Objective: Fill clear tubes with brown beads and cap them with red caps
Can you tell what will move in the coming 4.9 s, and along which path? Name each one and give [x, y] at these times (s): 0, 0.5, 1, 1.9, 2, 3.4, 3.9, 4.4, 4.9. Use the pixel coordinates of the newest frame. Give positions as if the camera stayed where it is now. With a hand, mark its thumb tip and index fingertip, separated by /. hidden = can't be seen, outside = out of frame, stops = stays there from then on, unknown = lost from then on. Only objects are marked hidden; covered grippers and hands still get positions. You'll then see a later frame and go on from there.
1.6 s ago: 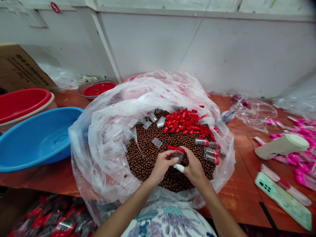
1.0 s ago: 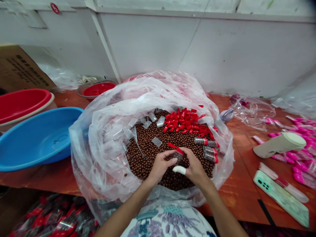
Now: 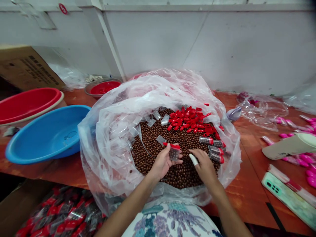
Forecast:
clear plastic tube: [174, 154] [175, 156] [176, 156] [174, 164] [174, 166] hidden hidden hidden [206, 151]
red cap: [174, 147] [177, 149] [178, 149] [177, 156] [176, 158] hidden hidden hidden [204, 144]
clear plastic tube: [161, 140] [161, 140] [161, 140] [161, 140] [161, 140] [177, 141] [179, 148] [180, 151] [180, 154]
red cap: hidden hidden hidden hidden hidden [188, 130] [196, 145] [192, 146] [184, 150]
left hand: [170, 145]/[179, 146] [171, 148]/[179, 143] [172, 145]/[180, 143] [176, 151]/[183, 147] [176, 154]/[182, 149] [178, 145]/[177, 141] [180, 149]/[180, 144] [181, 155]/[181, 147] [182, 157]/[183, 151]
right hand: [194, 159]/[188, 150] [192, 155]/[189, 150] [181, 162]/[180, 148] [178, 169]/[179, 152] [178, 171]/[178, 155] [188, 132]/[187, 129] [197, 146]/[197, 138] [195, 151]/[192, 143] [193, 157]/[185, 148]

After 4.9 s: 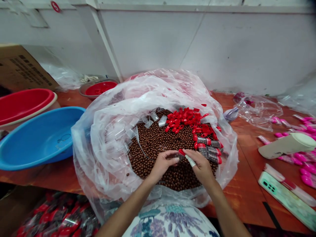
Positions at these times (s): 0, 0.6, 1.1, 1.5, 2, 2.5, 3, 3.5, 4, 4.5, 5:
clear plastic tube: [178, 157] [179, 157] [176, 166] [174, 166] [175, 167] [175, 169] [208, 148] hidden hidden hidden hidden
red cap: [182, 152] [182, 152] [176, 158] [176, 157] [176, 158] [176, 161] hidden hidden hidden hidden hidden
clear plastic tube: hidden hidden hidden hidden hidden hidden hidden [155, 128] [161, 154] [182, 153] [184, 150]
red cap: hidden hidden hidden hidden hidden hidden hidden hidden [180, 139] [196, 170] [195, 161]
clear plastic tube: [162, 121] [162, 121] [162, 121] [162, 121] [162, 121] [162, 121] [161, 121] [157, 141] stops
left hand: [180, 160]/[180, 153] [180, 161]/[180, 155] [174, 153]/[181, 159] [173, 153]/[180, 152] [170, 152]/[182, 164] [173, 157]/[179, 156] [161, 126]/[160, 119] [155, 126]/[156, 125] [164, 153]/[167, 148] [185, 153]/[184, 148] [187, 151]/[185, 145]
right hand: [191, 159]/[183, 151] [182, 164]/[181, 150] [178, 170]/[176, 155] [188, 160]/[184, 159] [176, 172]/[177, 155] [175, 173]/[175, 157] [202, 149]/[210, 137] [186, 142]/[176, 135] [182, 143]/[178, 136] [197, 165]/[198, 155] [195, 164]/[195, 154]

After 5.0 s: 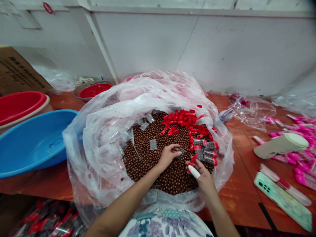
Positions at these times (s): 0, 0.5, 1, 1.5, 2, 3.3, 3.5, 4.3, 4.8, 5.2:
clear plastic tube: [180, 153] [179, 160] [177, 163] [177, 163] [175, 166] [170, 176] [170, 175] [175, 164] hidden hidden
red cap: [191, 164] [182, 150] [179, 156] [178, 156] [176, 159] [173, 166] [173, 165] [178, 154] hidden hidden
bunch of red-capped filled tubes: [201, 144] [201, 144] [201, 144] [201, 144] [201, 144] [201, 144] [201, 144] [201, 144] [201, 144] [191, 143]
bunch of red-capped filled tubes: [210, 155] [210, 155] [210, 155] [210, 155] [210, 155] [210, 155] [210, 155] [210, 155] [211, 148] [208, 151]
left hand: [182, 154]/[181, 147] [179, 162]/[180, 154] [178, 166]/[179, 160] [178, 166]/[179, 159] [176, 168]/[178, 161] [171, 159]/[176, 156] [171, 160]/[178, 158] [179, 150]/[184, 154] [204, 159]/[206, 136] [194, 153]/[196, 143]
right hand: [190, 167]/[191, 156] [186, 157]/[185, 149] [185, 163]/[180, 154] [185, 161]/[181, 155] [184, 167]/[176, 157] [172, 179]/[174, 163] [173, 179]/[176, 158] [196, 171]/[193, 151] [216, 158]/[207, 144] [216, 159]/[208, 147]

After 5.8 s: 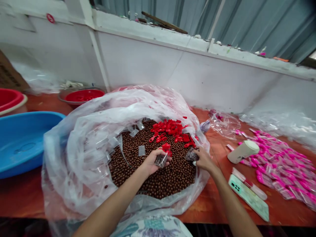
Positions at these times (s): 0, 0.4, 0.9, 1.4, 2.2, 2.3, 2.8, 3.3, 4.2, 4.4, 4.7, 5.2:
clear plastic tube: [142, 151] [142, 151] [142, 151] [142, 151] [142, 151] [141, 152] [148, 153] [159, 157] [169, 158] [169, 157] [168, 158] [171, 156]
red cap: hidden hidden hidden hidden [167, 151] [167, 151] [169, 149] [174, 164] [182, 161] stops
bunch of red-capped filled tubes: [162, 157] [157, 163] outside outside hidden hidden hidden hidden hidden hidden hidden hidden
bunch of red-capped filled tubes: [192, 155] [182, 154] [95, 212] hidden hidden hidden hidden hidden hidden hidden hidden hidden
left hand: [166, 154]/[167, 151] [157, 157]/[160, 156] outside/[80, 222] outside [91, 165]/[93, 157] [120, 159]/[128, 152] [145, 155]/[148, 153] [156, 160]/[160, 155] [167, 161]/[170, 155] [169, 161]/[170, 153] [166, 160]/[169, 154] [171, 160]/[172, 154]
right hand: [196, 162]/[191, 155] [178, 160]/[178, 152] outside/[92, 200] outside [153, 162]/[142, 155] [150, 157]/[138, 151] [173, 155]/[167, 148] [178, 168]/[177, 159] [181, 167]/[183, 160] [181, 166]/[183, 160] [181, 167]/[182, 160] [185, 165]/[185, 161]

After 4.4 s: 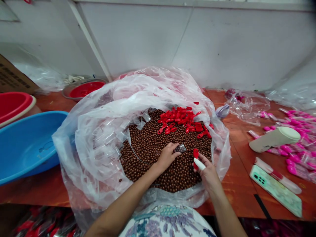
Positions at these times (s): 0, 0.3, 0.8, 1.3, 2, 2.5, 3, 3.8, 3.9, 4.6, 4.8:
clear plastic tube: [181, 148] [179, 149] [182, 147] [180, 151] [177, 157] [177, 159] [176, 159] [176, 161] [176, 162] [165, 163] [163, 161]
red cap: [196, 154] [195, 155] [197, 154] [191, 150] [178, 148] [178, 149] [182, 154] [178, 153] [178, 154] [169, 153] [166, 153]
left hand: [180, 153]/[181, 145] [177, 153]/[180, 146] [183, 153]/[184, 146] [178, 155]/[180, 150] [176, 161]/[178, 153] [176, 164]/[178, 155] [174, 162]/[176, 154] [173, 163]/[176, 156] [171, 159]/[176, 157] [162, 150]/[173, 152] [161, 149]/[171, 150]
right hand: [195, 161]/[196, 153] [195, 162]/[196, 153] [199, 159]/[199, 154] [195, 157]/[194, 148] [184, 154]/[181, 148] [185, 155]/[183, 148] [187, 158]/[181, 150] [175, 168]/[176, 152] [173, 168]/[175, 153] [191, 159]/[185, 152] [191, 161]/[183, 156]

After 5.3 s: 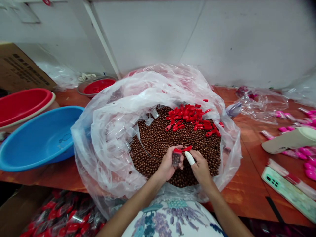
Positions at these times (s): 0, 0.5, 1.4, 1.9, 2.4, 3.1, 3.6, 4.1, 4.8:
clear plastic tube: [176, 159] [180, 164] [217, 153] stops
red cap: [178, 151] [180, 156] [216, 147] stops
clear plastic tube: [149, 121] [149, 121] [148, 118] [165, 141] [176, 143] [181, 146] [184, 148] [185, 155] [177, 162]
red cap: hidden hidden hidden [177, 135] [211, 155] [199, 156] [190, 145] [188, 149] [180, 153]
left hand: [175, 147]/[183, 147] [178, 150]/[184, 158] [149, 127]/[153, 118] [165, 139]/[165, 135] [178, 145]/[178, 141] [181, 148]/[179, 145] [184, 152]/[185, 144] [187, 156]/[184, 152] [174, 146]/[182, 147]
right hand: [187, 157]/[183, 149] [179, 168]/[180, 151] [196, 147]/[186, 138] [184, 139]/[180, 135] [204, 157]/[204, 151] [198, 158]/[197, 150] [194, 148]/[189, 142] [185, 161]/[187, 144] [193, 158]/[189, 156]

